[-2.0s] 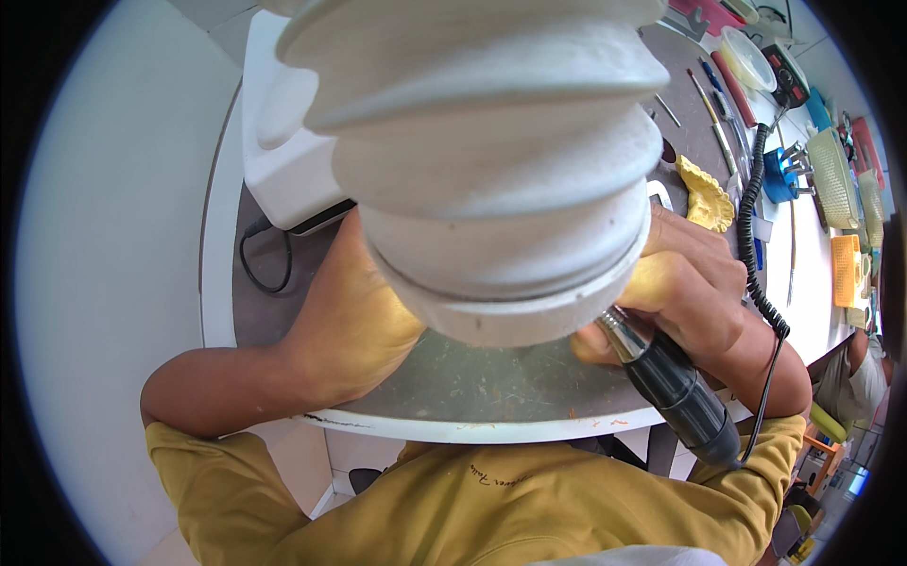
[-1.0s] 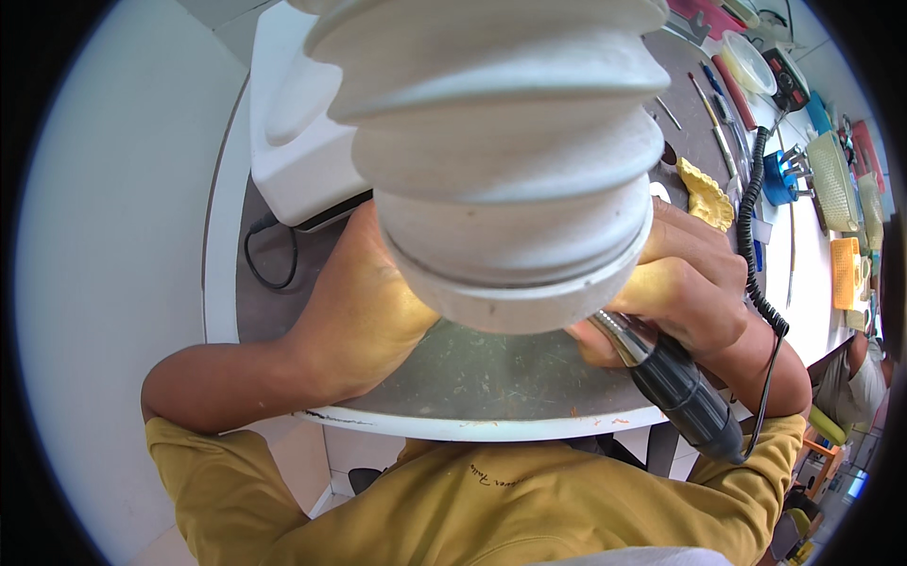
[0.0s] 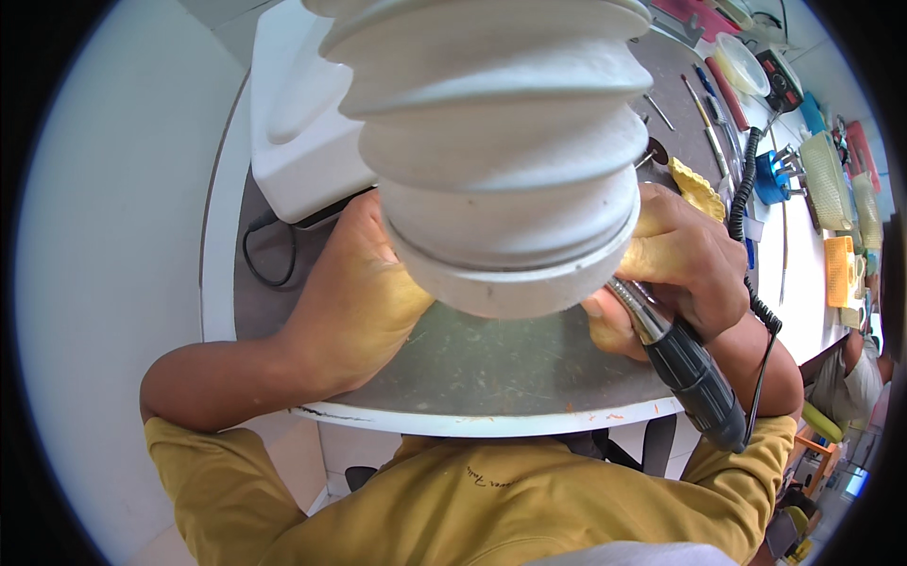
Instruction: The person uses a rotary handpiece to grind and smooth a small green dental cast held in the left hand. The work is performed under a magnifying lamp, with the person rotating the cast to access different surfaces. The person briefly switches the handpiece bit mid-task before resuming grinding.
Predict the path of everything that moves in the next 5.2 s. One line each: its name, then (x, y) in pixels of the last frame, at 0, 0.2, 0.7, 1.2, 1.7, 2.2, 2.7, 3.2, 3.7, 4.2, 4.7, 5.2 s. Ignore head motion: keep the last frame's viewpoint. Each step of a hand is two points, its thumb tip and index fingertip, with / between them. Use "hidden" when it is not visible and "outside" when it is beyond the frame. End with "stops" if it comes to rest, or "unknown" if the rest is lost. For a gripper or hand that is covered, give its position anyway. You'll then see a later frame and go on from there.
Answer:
black and silver rotary handpiece: (677, 355) (679, 358) (667, 369) (665, 367) (668, 364) (670, 367) (667, 368) (669, 366) (669, 369) (665, 374) (668, 366) (677, 366)
left hand: (478, 257)/(488, 198) (493, 263)/(502, 201) (493, 274)/(508, 234) (500, 279)/(493, 224) (482, 265)/(499, 215) (508, 274)/(508, 235) (511, 278)/(510, 247) (493, 265)/(513, 212) (505, 275)/(494, 225) (506, 278)/(493, 231) (511, 275)/(496, 219) (483, 268)/(491, 221)
right hand: (571, 281)/(613, 246) (578, 281)/(613, 236) (561, 312)/(591, 278) (553, 311)/(587, 278) (558, 307)/(589, 277) (564, 314)/(594, 276) (564, 312)/(595, 279) (565, 312)/(592, 277) (569, 316)/(599, 277) (560, 321)/(594, 284) (565, 317)/(602, 275) (576, 311)/(611, 266)

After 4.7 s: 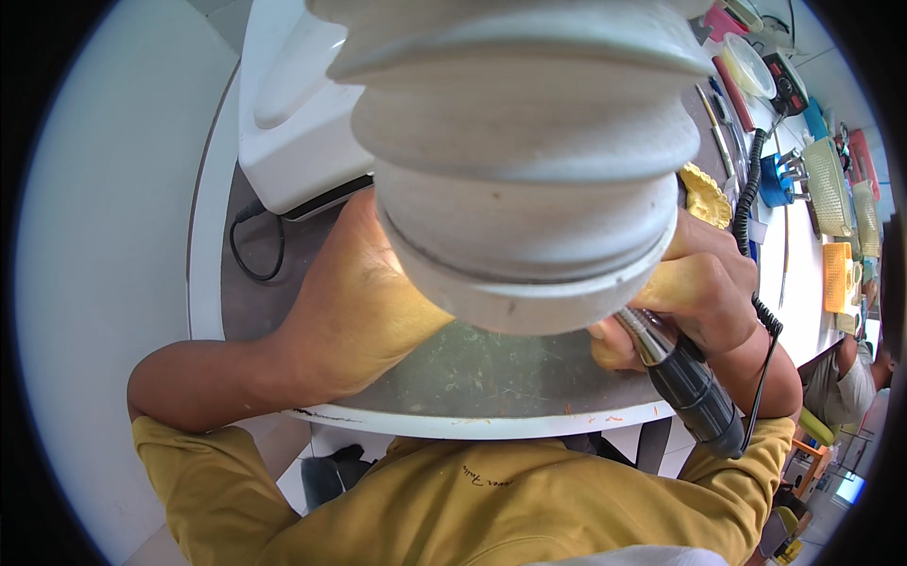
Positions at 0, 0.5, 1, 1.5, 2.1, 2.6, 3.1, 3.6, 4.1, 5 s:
left hand: (515, 272)/(499, 212) (484, 264)/(493, 214) (478, 257)/(485, 215) (495, 267)/(493, 219) (509, 279)/(515, 228) (528, 295)/(520, 237) (519, 285)/(500, 223) (519, 291)/(503, 234) (484, 266)/(490, 221) (503, 280)/(489, 220)
right hand: (571, 318)/(614, 276) (584, 313)/(624, 267) (575, 322)/(610, 289) (575, 322)/(612, 278) (571, 313)/(607, 266) (565, 320)/(603, 282) (574, 322)/(615, 279) (567, 324)/(611, 282) (566, 316)/(608, 285) (561, 316)/(597, 289)

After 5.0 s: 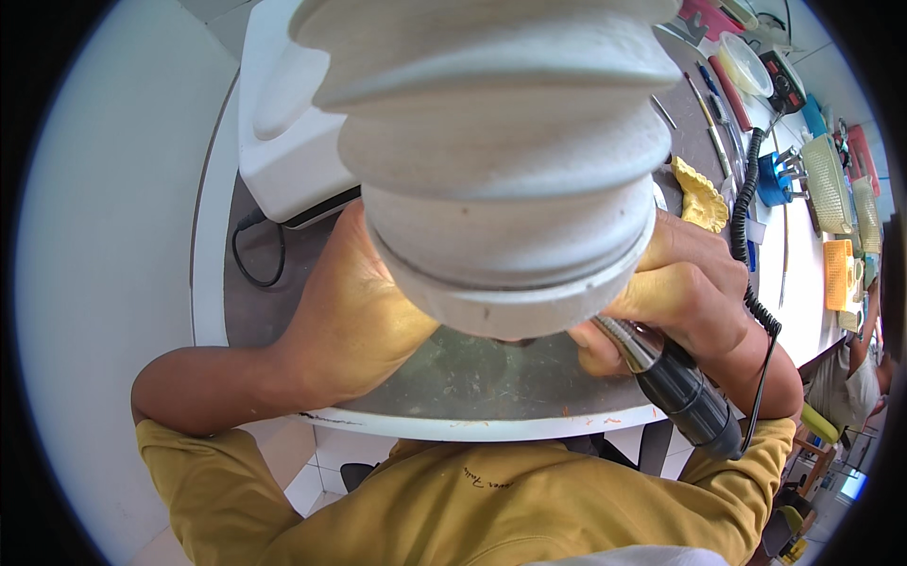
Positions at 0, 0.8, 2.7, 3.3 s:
black and silver rotary handpiece: (666, 378) (661, 380) (804, 274) (783, 223)
small dental cast piece: hidden hidden (480, 246) (509, 252)
left hand: (498, 284)/(485, 225) (500, 287)/(495, 234) (494, 262)/(489, 243) (515, 270)/(529, 231)
right hand: (555, 320)/(589, 293) (551, 313)/(584, 290) (787, 304)/(809, 270) (779, 218)/(798, 203)

